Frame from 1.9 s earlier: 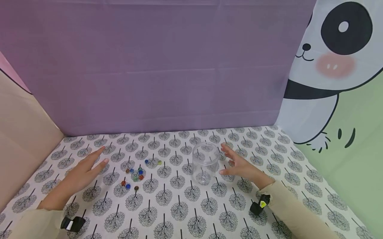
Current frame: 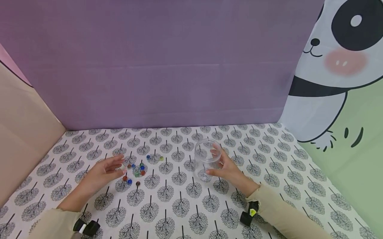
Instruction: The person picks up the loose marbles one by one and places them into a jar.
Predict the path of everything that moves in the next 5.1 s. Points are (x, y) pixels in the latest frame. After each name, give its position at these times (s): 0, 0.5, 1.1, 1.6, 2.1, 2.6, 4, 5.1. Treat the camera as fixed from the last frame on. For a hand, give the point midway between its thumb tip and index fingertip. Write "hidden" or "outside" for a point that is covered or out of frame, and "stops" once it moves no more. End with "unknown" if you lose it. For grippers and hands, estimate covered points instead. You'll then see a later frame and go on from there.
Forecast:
red marble: (125, 179) (125, 179) (125, 179) (125, 178) (125, 178) (125, 178) (123, 173) (128, 165)
left hand: (122, 161) (123, 168) (123, 173) (123, 174) (124, 176) (124, 176) (123, 170) (127, 163)

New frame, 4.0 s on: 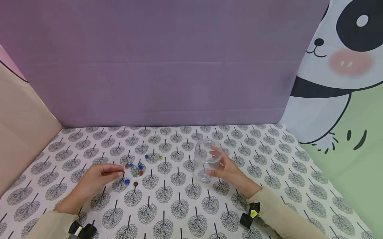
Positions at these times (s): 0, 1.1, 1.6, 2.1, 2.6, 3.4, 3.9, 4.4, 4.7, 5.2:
red marble: (121, 173) (126, 165) (131, 163) (139, 160) (147, 160) (158, 157) (165, 154) (171, 151) (176, 150) (182, 149)
left hand: (121, 169) (124, 162) (130, 161) (137, 159) (145, 159) (156, 156) (163, 153) (169, 150) (173, 150) (179, 148)

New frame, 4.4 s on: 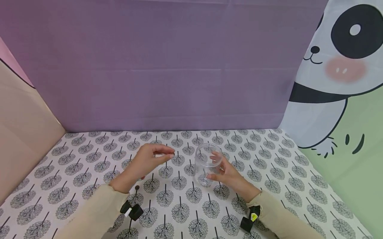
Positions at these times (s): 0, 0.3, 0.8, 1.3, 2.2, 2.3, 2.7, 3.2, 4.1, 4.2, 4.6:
red marble: (172, 154) (177, 153) (183, 152) (191, 151) (200, 152) (201, 152) (201, 152) (201, 152) hidden hidden hidden
left hand: (170, 153) (174, 153) (180, 152) (187, 151) (196, 152) (197, 152) (197, 153) (197, 152) (197, 152) stops

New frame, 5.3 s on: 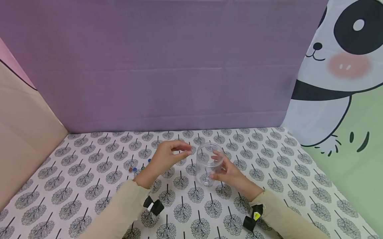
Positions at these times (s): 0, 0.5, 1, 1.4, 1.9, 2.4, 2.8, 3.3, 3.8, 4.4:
left hand: (187, 150) (179, 150) (171, 153) (160, 153) (150, 153) (144, 154) (139, 153) (130, 155) (127, 157) (128, 160)

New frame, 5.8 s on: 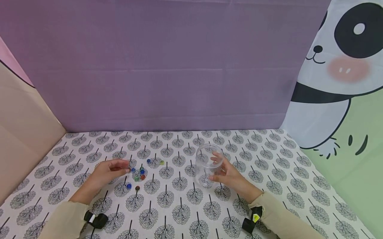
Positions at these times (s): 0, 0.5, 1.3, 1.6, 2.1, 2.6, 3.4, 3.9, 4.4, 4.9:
amber-brown marble: (129, 170) (129, 170) (129, 171) (129, 170) (129, 170) (128, 170) (130, 166) (135, 164) (140, 163) (144, 161)
left hand: (127, 166) (127, 168) (128, 170) (128, 170) (128, 170) (128, 169) (129, 165) (134, 164) (138, 162) (142, 161)

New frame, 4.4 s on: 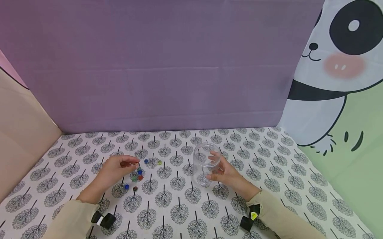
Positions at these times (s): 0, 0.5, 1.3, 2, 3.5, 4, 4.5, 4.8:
amber-brown marble: (137, 163) (141, 162) (149, 162) (157, 161) (176, 158) (183, 156) (189, 153) (192, 153)
left hand: (135, 163) (140, 161) (147, 161) (154, 162) (173, 158) (180, 156) (186, 153) (190, 153)

